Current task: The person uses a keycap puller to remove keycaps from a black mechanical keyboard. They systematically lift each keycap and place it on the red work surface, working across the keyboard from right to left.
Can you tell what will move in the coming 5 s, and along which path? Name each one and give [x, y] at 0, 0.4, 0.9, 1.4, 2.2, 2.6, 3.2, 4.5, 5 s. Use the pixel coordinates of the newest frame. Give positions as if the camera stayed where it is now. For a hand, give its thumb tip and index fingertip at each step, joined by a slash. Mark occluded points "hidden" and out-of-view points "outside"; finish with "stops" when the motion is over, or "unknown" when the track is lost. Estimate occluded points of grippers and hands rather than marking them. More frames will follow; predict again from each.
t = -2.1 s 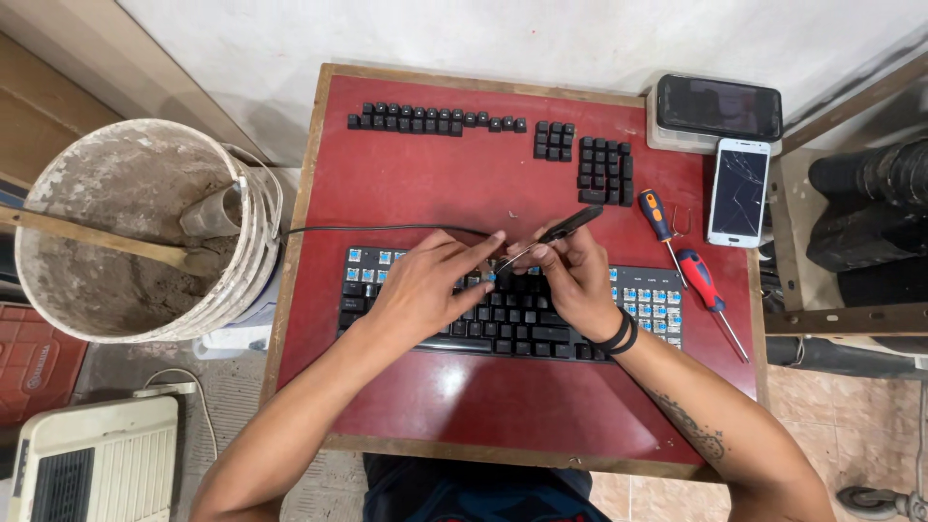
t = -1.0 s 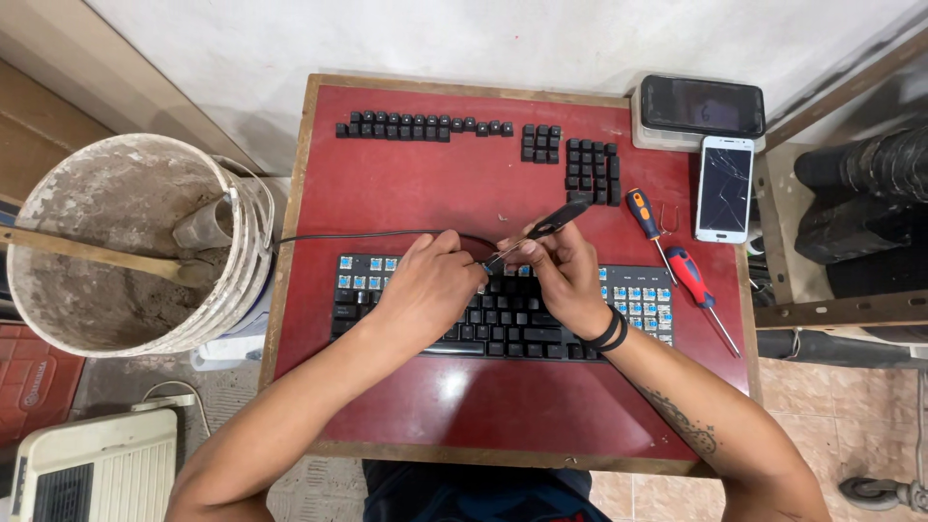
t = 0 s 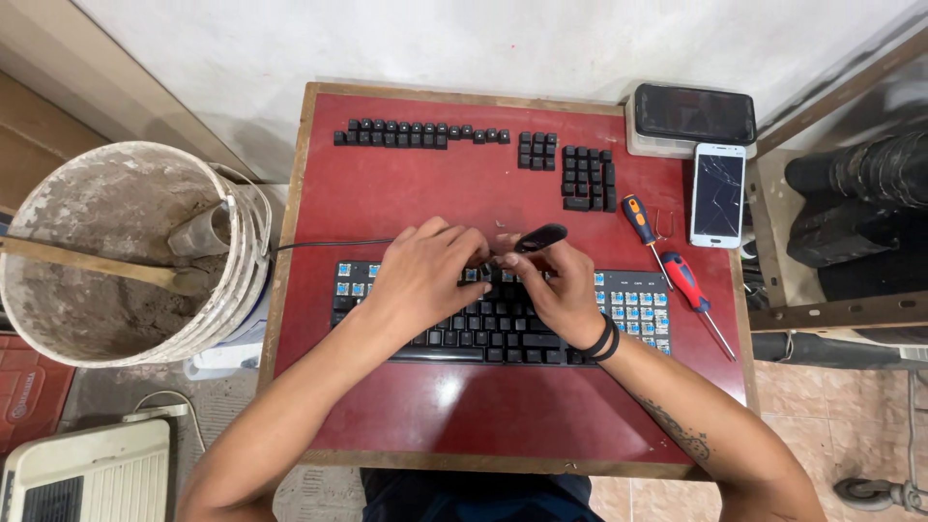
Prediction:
black-handled wire keycap puller: [534, 242] [530, 249] [543, 241] [539, 246] [549, 234] [531, 226] [512, 284] [580, 224] [573, 227]
black keycap: [490, 270] [492, 267] [482, 254] [459, 175] [459, 144] stops
black keycap: hidden hidden hidden hidden hidden hidden [487, 291] [498, 275] [498, 273]
left hand: [480, 293]/[471, 263] [492, 276]/[483, 248] [479, 268]/[479, 250] [451, 178]/[445, 176] [453, 157]/[448, 146] [475, 265]/[479, 261] [478, 296]/[475, 288] [491, 282]/[498, 263] [493, 292]/[493, 291]
right hand: [514, 249]/[521, 239] [514, 252]/[511, 238] [531, 243]/[526, 230] [524, 249]/[521, 239] [522, 247]/[519, 233] [516, 248]/[514, 223] [502, 283]/[493, 281] [554, 240]/[545, 238] [549, 242]/[540, 238]

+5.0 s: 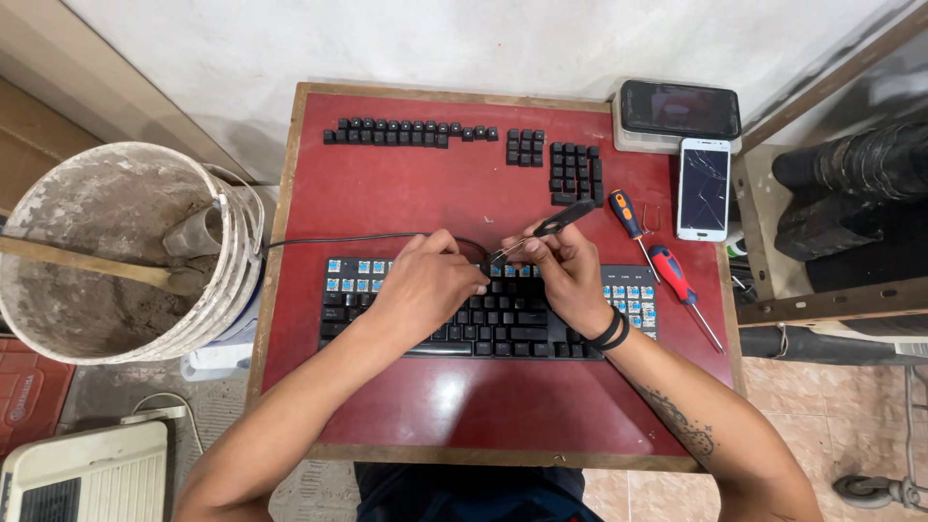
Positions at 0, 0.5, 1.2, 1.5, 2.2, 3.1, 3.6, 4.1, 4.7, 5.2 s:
black-handled wire keycap puller: [554, 223] [552, 224] [552, 225] [553, 223] [556, 222] [541, 246] [554, 232] [551, 236] [565, 225] [519, 246]
black keycap: [483, 270] [484, 267] [490, 266] [492, 264] [491, 258] [496, 258] [448, 201] [459, 149] [458, 144] [454, 141]
left hand: [478, 289]/[478, 288] [480, 283]/[476, 281] [480, 285]/[474, 286] [481, 287]/[478, 284] [475, 286]/[476, 282] [498, 270]/[484, 253] [445, 214]/[444, 204] [460, 159]/[455, 152] [458, 157]/[453, 146] [480, 290]/[478, 280]
right hand: [530, 239]/[523, 235] [527, 241]/[520, 237] [526, 240]/[519, 236] [527, 240]/[520, 236] [527, 238]/[520, 235] [517, 247]/[519, 240] [533, 238]/[530, 232] [529, 239]/[528, 233] [535, 236]/[530, 228] [505, 263]/[498, 258]

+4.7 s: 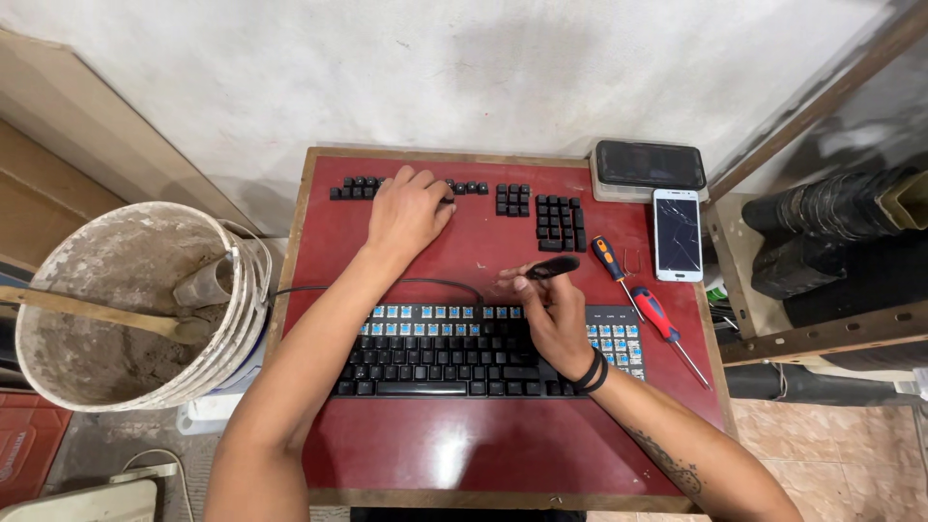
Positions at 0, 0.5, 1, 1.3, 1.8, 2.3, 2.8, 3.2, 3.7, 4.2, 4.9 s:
black-handled wire keycap puller: [545, 270] [503, 290] [487, 310] [497, 293] [527, 277] [532, 275] [536, 273] [538, 271] stops
black keycap: hidden hidden [464, 326] [464, 326] [468, 310] [474, 305] [478, 306] [478, 306] [440, 324] hidden hidden
left hand: [449, 210]/[443, 201] [469, 332]/[468, 323] [463, 361]/[456, 327] [453, 358]/[449, 323] [471, 323]/[466, 310] [475, 322]/[471, 305] [474, 318]/[467, 309] [477, 319]/[468, 308] [457, 328]/[460, 313] [463, 324]/[460, 321] [453, 314]/[442, 326]
right hand: [518, 280]/[514, 273] [491, 306]/[484, 301] [476, 319]/[474, 320] [479, 306]/[469, 305] [494, 297]/[493, 291] [506, 290]/[500, 288] [512, 289]/[504, 285] [512, 286]/[505, 284] stops

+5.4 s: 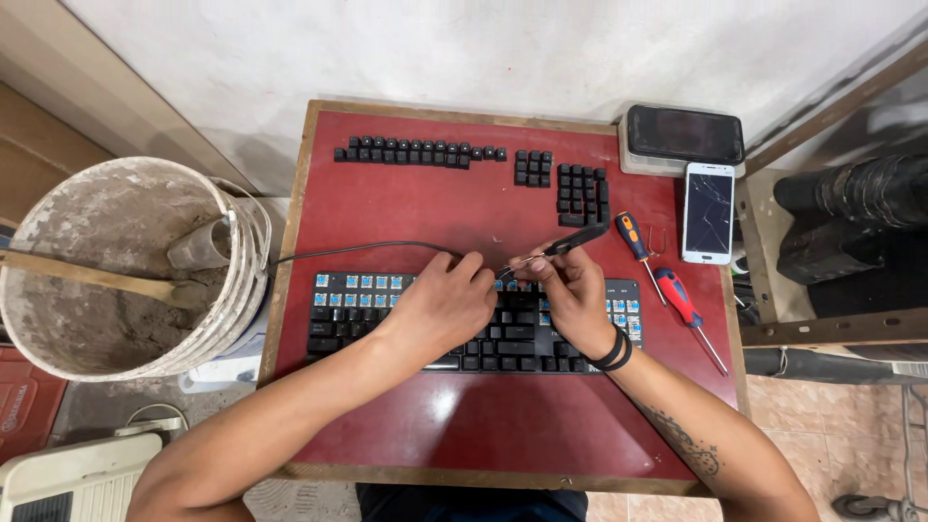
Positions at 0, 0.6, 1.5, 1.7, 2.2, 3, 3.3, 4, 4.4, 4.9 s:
black-handled wire keycap puller: [566, 244] [546, 259] [568, 250] [567, 248] [562, 253] [537, 252] [523, 276] [533, 285] [562, 256] [579, 238]
black keycap: hidden [494, 280] [493, 268] [467, 213] [482, 168] stops
left hand: [464, 294]/[472, 298] [491, 292]/[487, 272] [489, 275]/[488, 266] [462, 227]/[462, 216] [478, 176]/[474, 168] [481, 289]/[481, 284] [479, 307]/[478, 297] [482, 314]/[476, 301] [502, 303]/[495, 284] [498, 300]/[503, 284]
right hand: [536, 258]/[529, 256] [524, 265]/[521, 254] [535, 259]/[535, 251] [542, 256]/[539, 247] [543, 260]/[538, 248] [522, 267]/[510, 257] [508, 287]/[500, 279] [510, 294]/[502, 295] [527, 279]/[524, 268] [547, 258]/[545, 253]

